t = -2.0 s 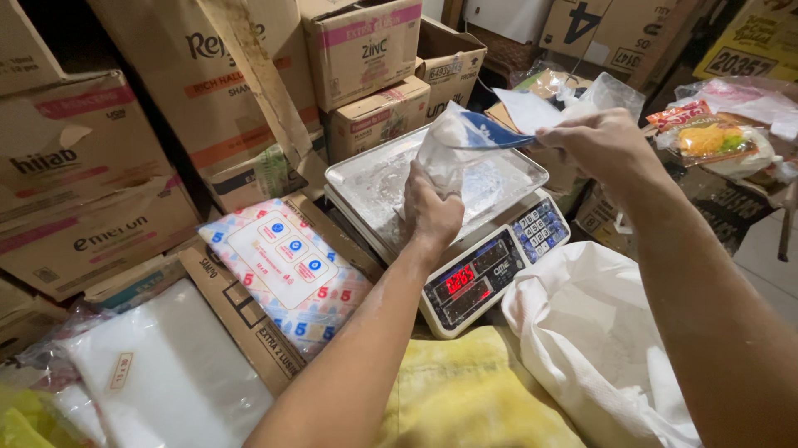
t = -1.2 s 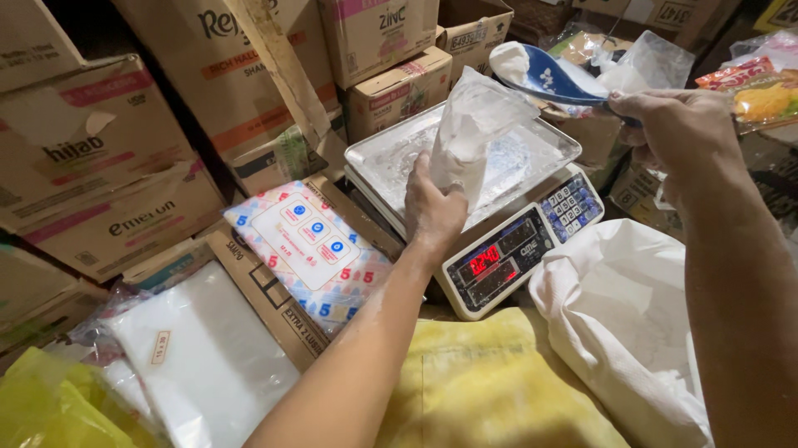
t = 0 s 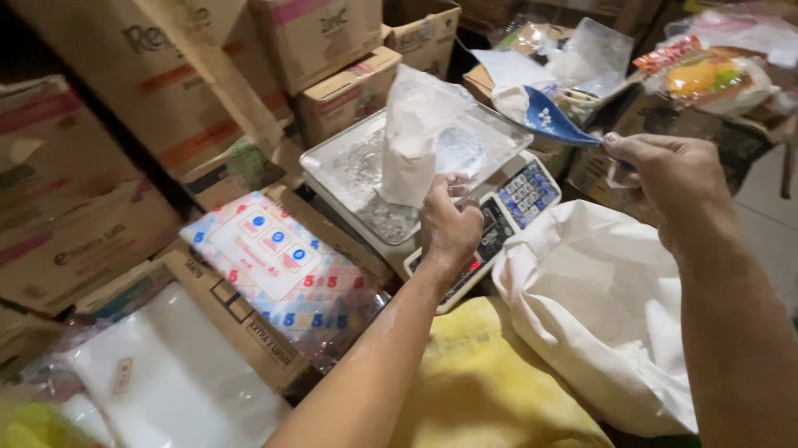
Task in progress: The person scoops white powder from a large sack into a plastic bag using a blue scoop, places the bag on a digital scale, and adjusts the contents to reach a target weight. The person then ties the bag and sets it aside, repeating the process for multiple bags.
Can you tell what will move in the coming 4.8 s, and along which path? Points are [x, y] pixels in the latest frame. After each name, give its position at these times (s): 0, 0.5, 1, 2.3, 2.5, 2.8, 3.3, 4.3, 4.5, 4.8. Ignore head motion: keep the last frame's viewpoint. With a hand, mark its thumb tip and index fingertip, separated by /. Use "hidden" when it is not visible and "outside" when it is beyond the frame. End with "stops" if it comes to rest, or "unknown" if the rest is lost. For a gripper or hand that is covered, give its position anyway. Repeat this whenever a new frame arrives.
clear plastic bag of white powder: [411, 147] [411, 147] [411, 147] [410, 153] [411, 159] [411, 148] [405, 144] [408, 165] stops
blue scoop: [549, 118] [625, 182] [635, 309] [620, 340] stops
left hand: [466, 200]/[462, 180] [548, 207]/[545, 188] [567, 224]/[570, 219] [410, 74]/[410, 78] [420, 81]/[422, 88] [402, 77]/[398, 76] [370, 66]/[359, 63] [422, 123]/[414, 101] [415, 97]/[425, 113] [416, 91]/[419, 109]
right hand: [612, 139]/[606, 151] [682, 214]/[674, 223] [677, 348]/[667, 331] [441, 80]/[439, 88] [431, 77]/[433, 87] [444, 78]/[448, 73] [449, 54]/[453, 37] [403, 94]/[386, 73] [404, 90]/[398, 64] [411, 92]/[396, 99]

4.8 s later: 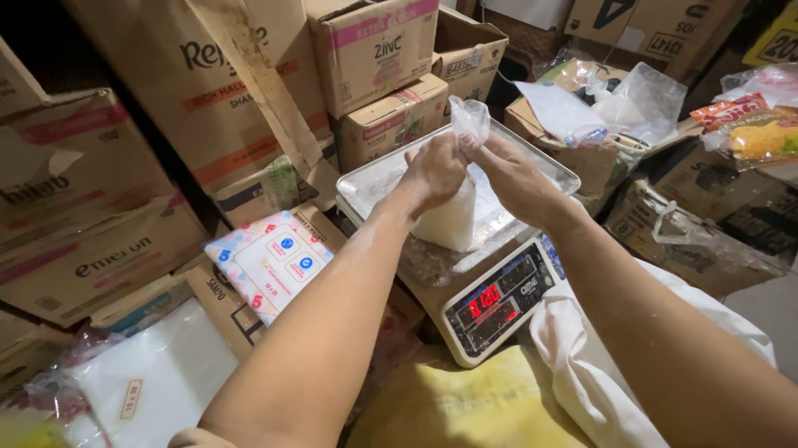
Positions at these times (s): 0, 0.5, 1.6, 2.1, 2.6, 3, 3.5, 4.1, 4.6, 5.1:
clear plastic bag of white powder: [449, 209] [446, 213] [462, 182] [439, 264] [478, 219] [599, 130] [514, 121] [499, 221] [468, 206] [443, 232]
left hand: [468, 136]/[466, 152] [473, 155]/[473, 174] [491, 140]/[487, 120] [488, 173]/[490, 193] [527, 138]/[541, 148] [539, 65]/[541, 69] [456, 116]/[455, 118] [522, 143]/[527, 135] [451, 151]/[441, 150] [442, 179]/[444, 180]
right hand: [469, 142]/[449, 144] [485, 120]/[473, 124] [525, 35]/[531, 39] [528, 211]/[491, 138] [593, 163]/[558, 140] [493, 112]/[487, 105] [465, 165]/[471, 164] [540, 127]/[531, 131] [477, 139]/[463, 158] [440, 183]/[470, 162]

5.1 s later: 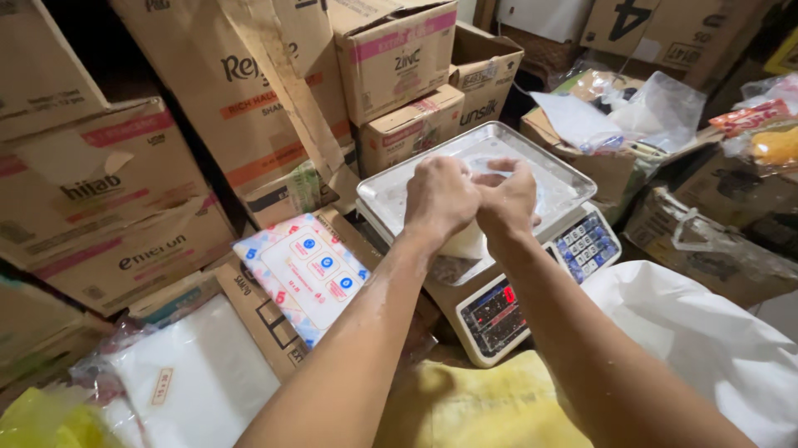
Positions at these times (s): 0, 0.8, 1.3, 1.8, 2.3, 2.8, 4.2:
clear plastic bag of white powder: [465, 231] [457, 215] [470, 207] [474, 196] [485, 200] [490, 207] [509, 232]
left hand: [464, 179]/[467, 181] [474, 147]/[459, 123] [492, 159]/[477, 161] [506, 112]/[495, 127] [492, 164]/[504, 157] [508, 158]/[529, 161] [564, 158]/[564, 163]
right hand: [462, 184]/[492, 164] [462, 180]/[465, 162] [494, 149]/[492, 124] [519, 126]/[524, 105] [505, 131]/[521, 171] [513, 116]/[525, 128] [599, 174]/[556, 155]

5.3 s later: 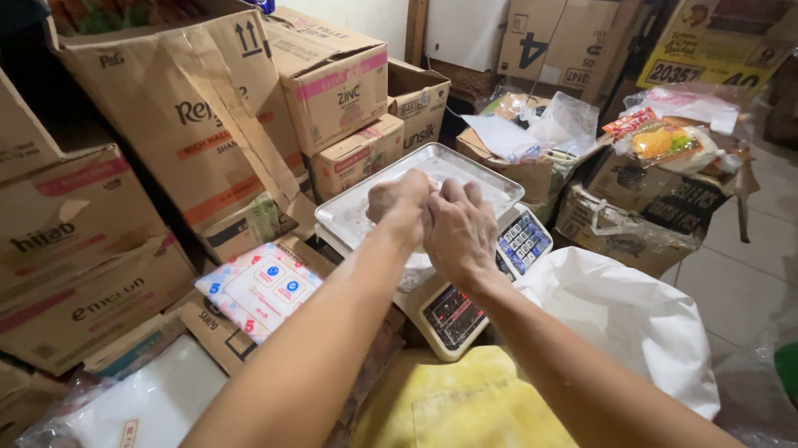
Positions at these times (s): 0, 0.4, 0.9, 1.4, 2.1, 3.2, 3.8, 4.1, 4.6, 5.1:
clear plastic bag of white powder: [424, 236] [435, 199] [438, 238] [430, 245] [418, 256] [423, 250] [434, 248] [434, 244] [441, 246] [441, 253]
left hand: [422, 187]/[419, 196] [440, 166]/[448, 159] [464, 184]/[463, 171] [425, 189]/[416, 190] [405, 204]/[394, 197] [411, 210]/[407, 205] [432, 214]/[426, 208] [426, 204]/[428, 205] [436, 191]/[430, 196] [442, 204]/[449, 186]
right hand: [425, 206]/[430, 211] [455, 181]/[444, 188] [482, 159]/[463, 164] [435, 171]/[422, 183] [413, 212]/[417, 209] [429, 211]/[421, 204] [448, 209]/[451, 194] [443, 214]/[431, 189] [453, 206]/[446, 195] [447, 201]/[458, 222]

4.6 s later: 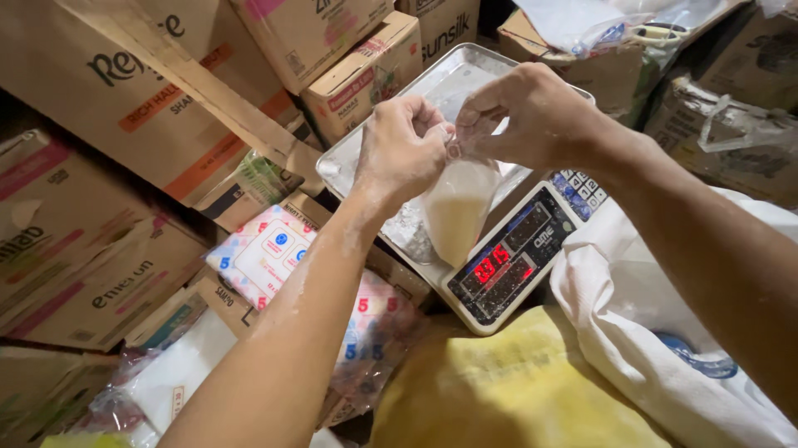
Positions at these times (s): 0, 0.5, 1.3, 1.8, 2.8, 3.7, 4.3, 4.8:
clear plastic bag of white powder: [458, 205] [459, 215] [460, 218] [466, 214] outside outside hidden hidden
left hand: [446, 126]/[439, 133] [453, 148]/[464, 116] [471, 141]/[477, 157] [470, 155]/[472, 158] outside outside outside outside
right hand: [472, 147]/[462, 130] [464, 138]/[482, 166] [480, 116]/[506, 130] [487, 113]/[523, 109] outside/[784, 315] outside outside outside

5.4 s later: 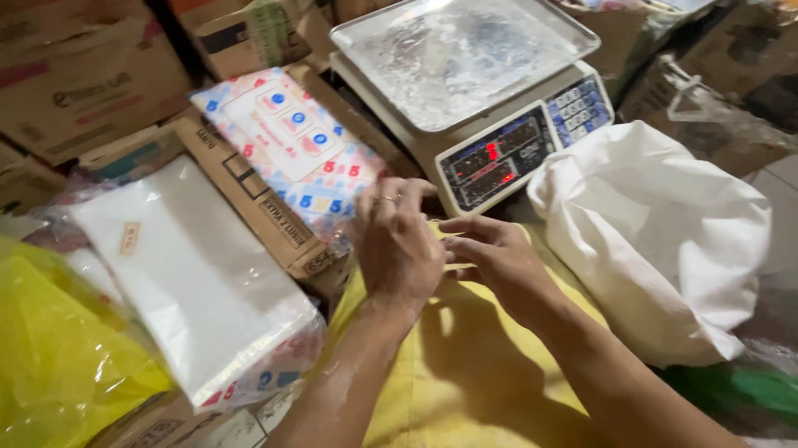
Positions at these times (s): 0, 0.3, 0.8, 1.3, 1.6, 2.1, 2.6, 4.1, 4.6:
pack of plastic bags with red and blue print: [289, 143] [289, 143] [294, 127] [289, 126] [293, 123] [288, 124] [293, 127] [305, 129] [308, 125]
left hand: [423, 225]/[422, 195] [368, 212]/[356, 205] [328, 176]/[325, 177] [329, 173]/[327, 178] [332, 178]/[326, 183] [294, 177]/[307, 180] [299, 174]/[309, 189] [305, 173]/[312, 195] [296, 163]/[303, 190]
right hand: [452, 243]/[442, 233] [390, 237]/[382, 228] [353, 210]/[345, 203] [348, 206]/[355, 208] [349, 194]/[359, 204] [337, 189]/[340, 177] [328, 194]/[332, 186] [321, 189]/[327, 156] [330, 171]/[336, 143]

